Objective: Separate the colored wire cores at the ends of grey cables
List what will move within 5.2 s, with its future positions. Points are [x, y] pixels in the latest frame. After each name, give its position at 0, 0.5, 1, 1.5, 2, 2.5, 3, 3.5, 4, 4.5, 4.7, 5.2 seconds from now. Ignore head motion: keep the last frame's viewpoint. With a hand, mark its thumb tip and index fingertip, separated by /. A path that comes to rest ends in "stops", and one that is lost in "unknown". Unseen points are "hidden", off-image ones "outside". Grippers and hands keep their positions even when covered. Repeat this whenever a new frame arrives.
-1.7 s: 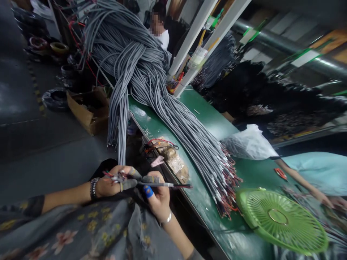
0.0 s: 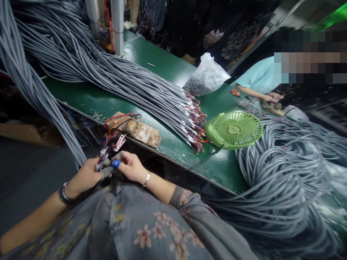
bunch of grey cables with colored wire ends: [59, 121] [51, 116] [54, 119] [58, 121] [57, 120] [59, 121] [58, 121] [55, 114] [56, 116] [51, 111] [52, 112] [54, 116]
left hand: [117, 171]/[108, 175] [114, 162]/[109, 169] [114, 163]/[109, 173] [113, 164]/[105, 176] [112, 166]/[103, 179] [115, 166]/[106, 177] [112, 167]/[103, 179] [112, 160]/[107, 167] stops
right hand: [104, 168]/[114, 163] [105, 162]/[115, 160] [104, 160]/[115, 160] [114, 155]/[115, 158] [121, 144]/[126, 151] [102, 164]/[113, 161] [123, 142]/[127, 150] [121, 133]/[117, 147] [123, 129]/[115, 144] [116, 137]/[116, 147] [115, 137]/[115, 146] [122, 128]/[114, 139]

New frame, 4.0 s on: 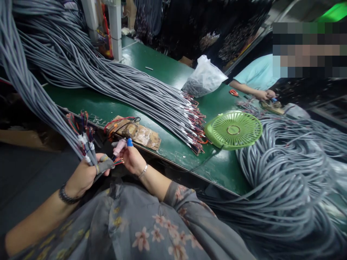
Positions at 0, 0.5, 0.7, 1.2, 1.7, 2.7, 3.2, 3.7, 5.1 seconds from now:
bunch of grey cables with colored wire ends: [57, 121] [52, 117] [53, 118] [55, 122] [51, 119] [54, 122] [54, 123] [53, 120] [53, 117]
left hand: [115, 162]/[107, 173] [113, 161]/[108, 172] [114, 161]/[107, 172] [114, 161]/[109, 171] [108, 164]/[103, 174] [111, 167]/[106, 177] [113, 167]/[108, 177] [112, 163]/[105, 176] [115, 161]/[107, 173]
right hand: [123, 132]/[116, 147] [116, 140]/[117, 150] [116, 140]/[115, 149] [122, 131]/[115, 143] [119, 136]/[116, 148] [107, 161]/[114, 162] [107, 166]/[112, 164] [117, 147]/[118, 157] [121, 137]/[119, 148]

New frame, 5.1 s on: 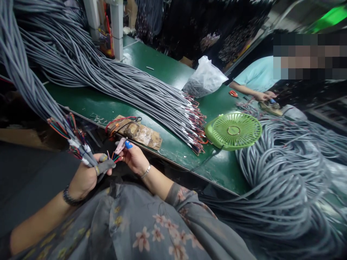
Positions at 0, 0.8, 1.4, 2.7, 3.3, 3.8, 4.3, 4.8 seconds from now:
bunch of grey cables with colored wire ends: [55, 116] [54, 119] [56, 122] [56, 120] [57, 121] [55, 119] [54, 117] [60, 121]
right hand: [122, 137]/[120, 148] [124, 136]/[117, 145] [111, 166]/[116, 163] [109, 161]/[118, 161] [107, 159]/[116, 161] [111, 155]/[119, 158] [121, 139]/[121, 149] [124, 130]/[116, 144]

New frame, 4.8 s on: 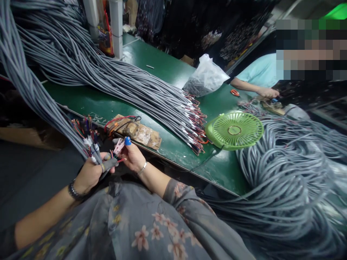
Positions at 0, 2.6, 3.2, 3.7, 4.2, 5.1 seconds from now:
right hand: [123, 130]/[115, 143] [114, 149]/[116, 157] [110, 165]/[114, 160] [101, 164]/[110, 161] [102, 162]/[112, 160] [122, 131]/[114, 145]

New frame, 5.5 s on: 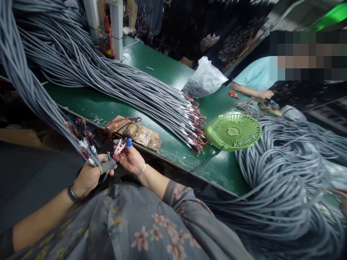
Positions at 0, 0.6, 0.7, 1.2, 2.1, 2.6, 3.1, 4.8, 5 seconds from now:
left hand: [121, 159]/[112, 171] [114, 168]/[110, 176] [114, 169]/[109, 178] [113, 171]/[109, 179] [113, 170]/[106, 180] [111, 169]/[106, 178] [110, 166]/[106, 176] [111, 169]/[107, 177] [107, 165]/[105, 173]
right hand: [123, 132]/[117, 143] [111, 163]/[115, 162] [106, 171]/[114, 163] [103, 166]/[114, 165] [104, 171]/[114, 167] [110, 167]/[113, 164] [105, 172]/[116, 168] [102, 167]/[114, 166] [105, 166]/[116, 165]

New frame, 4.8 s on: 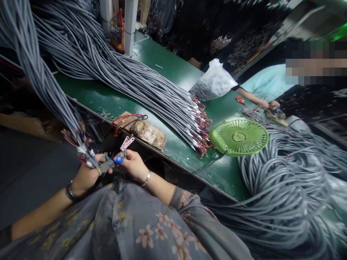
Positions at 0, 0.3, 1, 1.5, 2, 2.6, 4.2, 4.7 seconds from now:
bunch of grey cables with colored wire ends: [64, 112] [61, 109] [62, 105] [67, 111] [65, 109] [64, 108] hidden [63, 112]
left hand: [115, 163]/[110, 171] [111, 159]/[108, 167] [117, 158]/[111, 165] [125, 154]/[117, 163] [116, 157]/[111, 165] [121, 153]/[115, 161] unknown
right hand: [107, 160]/[117, 160] [109, 160]/[119, 160] [129, 137]/[124, 151] [129, 129]/[119, 139] [124, 133]/[120, 143] [125, 130]/[121, 140] [131, 127]/[121, 138] [128, 130]/[121, 141]

